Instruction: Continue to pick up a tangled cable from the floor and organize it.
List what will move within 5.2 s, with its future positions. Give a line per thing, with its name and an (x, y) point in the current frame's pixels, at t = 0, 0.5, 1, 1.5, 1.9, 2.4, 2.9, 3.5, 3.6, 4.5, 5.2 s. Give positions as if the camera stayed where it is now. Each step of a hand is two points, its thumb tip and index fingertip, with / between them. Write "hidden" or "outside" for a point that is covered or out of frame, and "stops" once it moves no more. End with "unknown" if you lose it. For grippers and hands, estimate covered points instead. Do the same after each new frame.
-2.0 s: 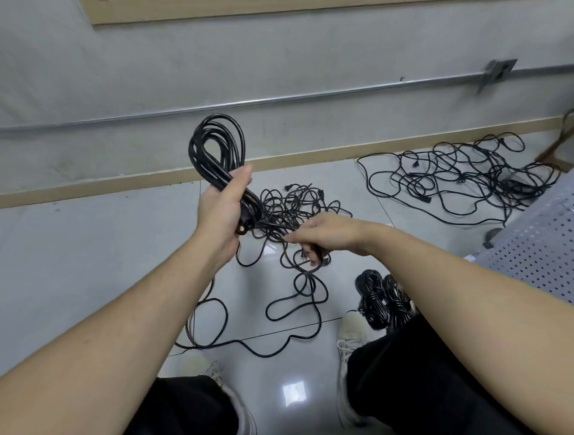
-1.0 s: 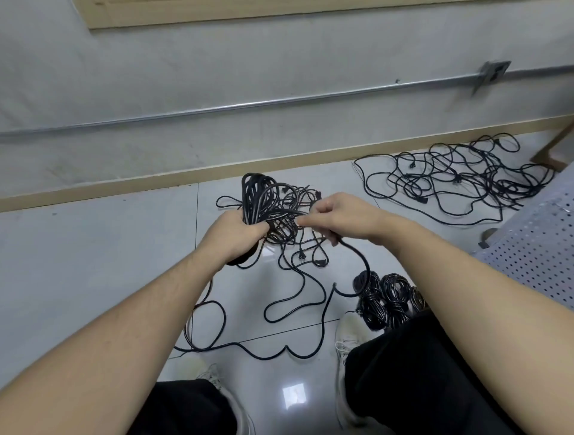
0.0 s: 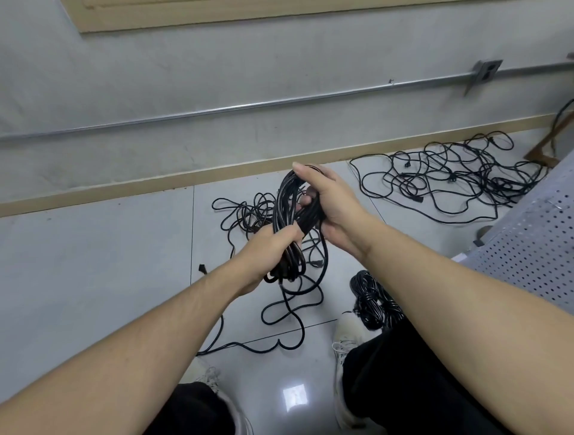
black power cable: (291, 224) (281, 212) (227, 187) (179, 184) (257, 208) (266, 222) (279, 222) (294, 226) (293, 226) (191, 190) (266, 221)
left hand: (304, 235)/(295, 247) (296, 226)/(289, 233) (248, 172)/(251, 181) (201, 196)/(206, 178) (268, 186)/(280, 210) (280, 226)/(276, 245) (302, 230)/(285, 246) (311, 230)/(321, 227) (312, 234)/(327, 219) (215, 189)/(208, 170) (277, 199)/(291, 229)
right hand: (292, 168)/(301, 171) (312, 169)/(289, 184) (273, 251)/(274, 245) (271, 234)/(296, 236) (286, 192)/(285, 201) (288, 190)/(296, 195) (286, 165)/(298, 167) (297, 153)/(307, 165) (298, 155)/(306, 169) (269, 261)/(285, 263) (296, 188)/(303, 190)

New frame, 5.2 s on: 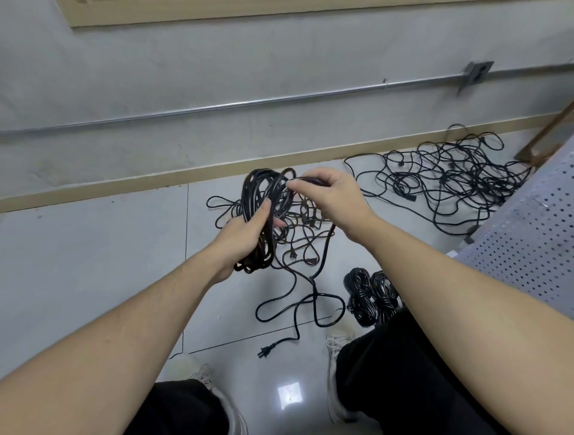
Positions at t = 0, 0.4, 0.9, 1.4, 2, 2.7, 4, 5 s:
black power cable: (260, 218) (273, 218) (279, 220) (284, 218) (206, 181) (264, 220) (237, 211) (271, 217)
left hand: (271, 196)/(285, 226) (297, 224)/(291, 243) (300, 233)/(290, 232) (300, 225)/(296, 226) (226, 184)/(225, 178) (290, 216)/(280, 246) (256, 198)/(254, 225) (277, 221)/(273, 238)
right hand: (290, 185)/(296, 187) (289, 165)/(307, 172) (286, 160)/(297, 166) (310, 155)/(287, 177) (270, 262)/(286, 269) (266, 235)/(310, 223) (309, 176)/(315, 185) (314, 176)/(303, 182)

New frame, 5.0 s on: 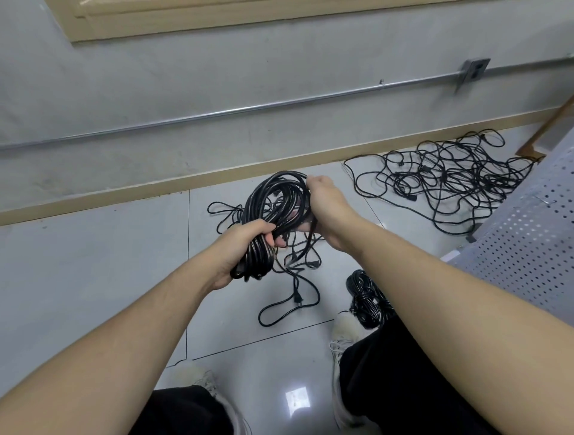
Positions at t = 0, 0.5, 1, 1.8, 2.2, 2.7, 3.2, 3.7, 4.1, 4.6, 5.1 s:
black power cable: (267, 222) (274, 221) (250, 201) (246, 221) (258, 229) (269, 238) (270, 256) (250, 234) (262, 262) (262, 231) (230, 215)
left hand: (274, 226)/(270, 243) (287, 234)/(285, 245) (268, 212)/(277, 217) (260, 229)/(257, 233) (271, 240)/(279, 231) (290, 244)/(285, 244) (273, 270)/(269, 267) (254, 247)/(253, 243) (254, 279)/(246, 267) (262, 254)/(262, 251) (237, 228)/(234, 217)
right hand: (310, 180)/(299, 187) (279, 187)/(281, 199) (263, 184)/(263, 223) (279, 242)/(280, 241) (272, 222)/(287, 213) (276, 219)/(292, 208) (289, 200)/(290, 200) (279, 232)/(293, 235) (304, 210)/(300, 205) (280, 247)/(285, 259) (260, 243)/(277, 249)

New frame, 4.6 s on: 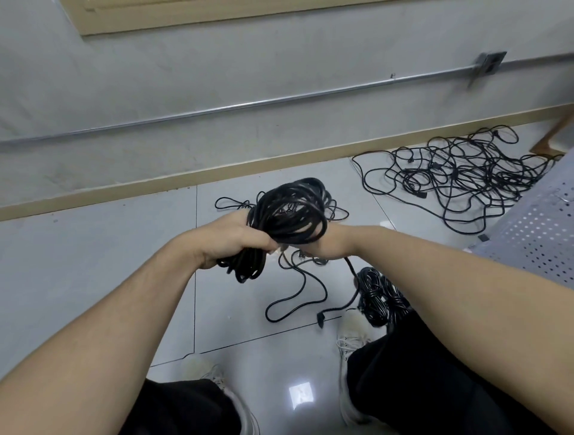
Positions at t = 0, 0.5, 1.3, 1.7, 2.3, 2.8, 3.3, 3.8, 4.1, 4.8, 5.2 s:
black power cable: (274, 227) (242, 210) (277, 264) (298, 249) (247, 205) (277, 259) (286, 249) (252, 221) (254, 235) (296, 259) (272, 227)
left hand: (275, 250)/(275, 247) (249, 223)/(245, 212) (287, 267)/(283, 264) (312, 225)/(316, 244) (228, 175)/(238, 195) (273, 234)/(264, 253) (292, 214)/(290, 246) (235, 203)/(234, 195) (241, 216)/(244, 232) (307, 250)/(308, 249) (282, 204)/(267, 212)
right hand: (291, 243)/(296, 255) (272, 239)/(289, 245) (278, 228)/(292, 212) (308, 214)/(308, 217) (289, 226)/(296, 232) (276, 226)/(278, 215) (319, 230)/(317, 236) (290, 240)/(296, 244) (274, 234)/(274, 230) (307, 227)/(304, 228) (310, 234)/(303, 239)

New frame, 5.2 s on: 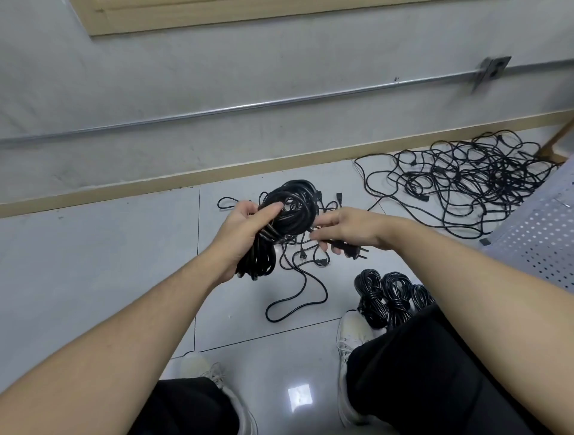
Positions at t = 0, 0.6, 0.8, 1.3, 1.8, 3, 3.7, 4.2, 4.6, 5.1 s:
black power cable: (274, 227) (256, 224) (251, 218) (253, 216) (269, 225) (272, 240) (271, 238) (272, 233) (268, 223) (269, 226)
left hand: (283, 204)/(269, 212) (257, 197)/(269, 213) (252, 197)/(261, 208) (258, 188)/(273, 204) (273, 184)/(280, 202) (286, 196)/(295, 224) (281, 194)/(290, 230) (271, 185)/(287, 229) (265, 177)/(284, 202) (263, 182)/(270, 200)
right hand: (311, 234)/(304, 239) (301, 218)/(300, 213) (290, 207)/(289, 200) (303, 183)/(305, 183) (298, 200)/(303, 210) (303, 222)/(298, 216) (300, 225)/(293, 216) (299, 213)/(288, 198) (302, 195)/(304, 172) (274, 201)/(279, 184)

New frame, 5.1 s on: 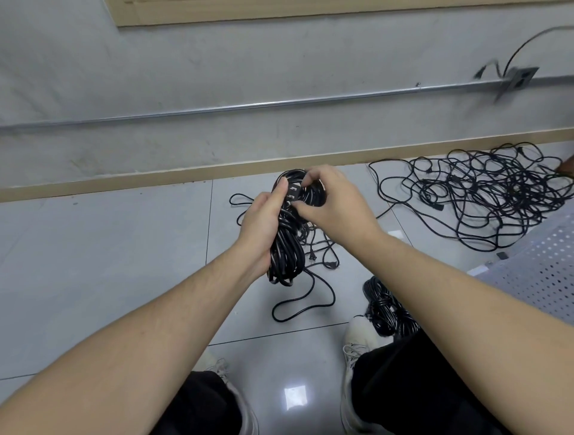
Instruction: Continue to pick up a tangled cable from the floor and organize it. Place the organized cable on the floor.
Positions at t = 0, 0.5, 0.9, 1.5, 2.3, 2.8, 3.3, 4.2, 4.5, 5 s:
black power cable: (289, 226) (279, 225) (264, 210) (288, 220) (338, 216) (387, 216) (412, 246) (427, 305) (424, 309) (421, 311)
left hand: (286, 181)/(290, 199) (273, 180)/(280, 197) (245, 173)/(267, 190) (288, 189)/(278, 198) (326, 172)/(329, 187) (380, 192)/(371, 197) (387, 215)/(398, 228) (422, 281)/(423, 290) (424, 285)/(417, 298) (371, 272)/(373, 276)
right hand: (295, 201)/(302, 184) (289, 208)/(294, 192) (296, 208)/(297, 193) (299, 223)/(310, 223) (353, 224)/(341, 212) (388, 214)/(389, 237) (430, 252)/(439, 269) (437, 322)/(443, 318) (449, 330)/(440, 321) (406, 284)/(404, 282)

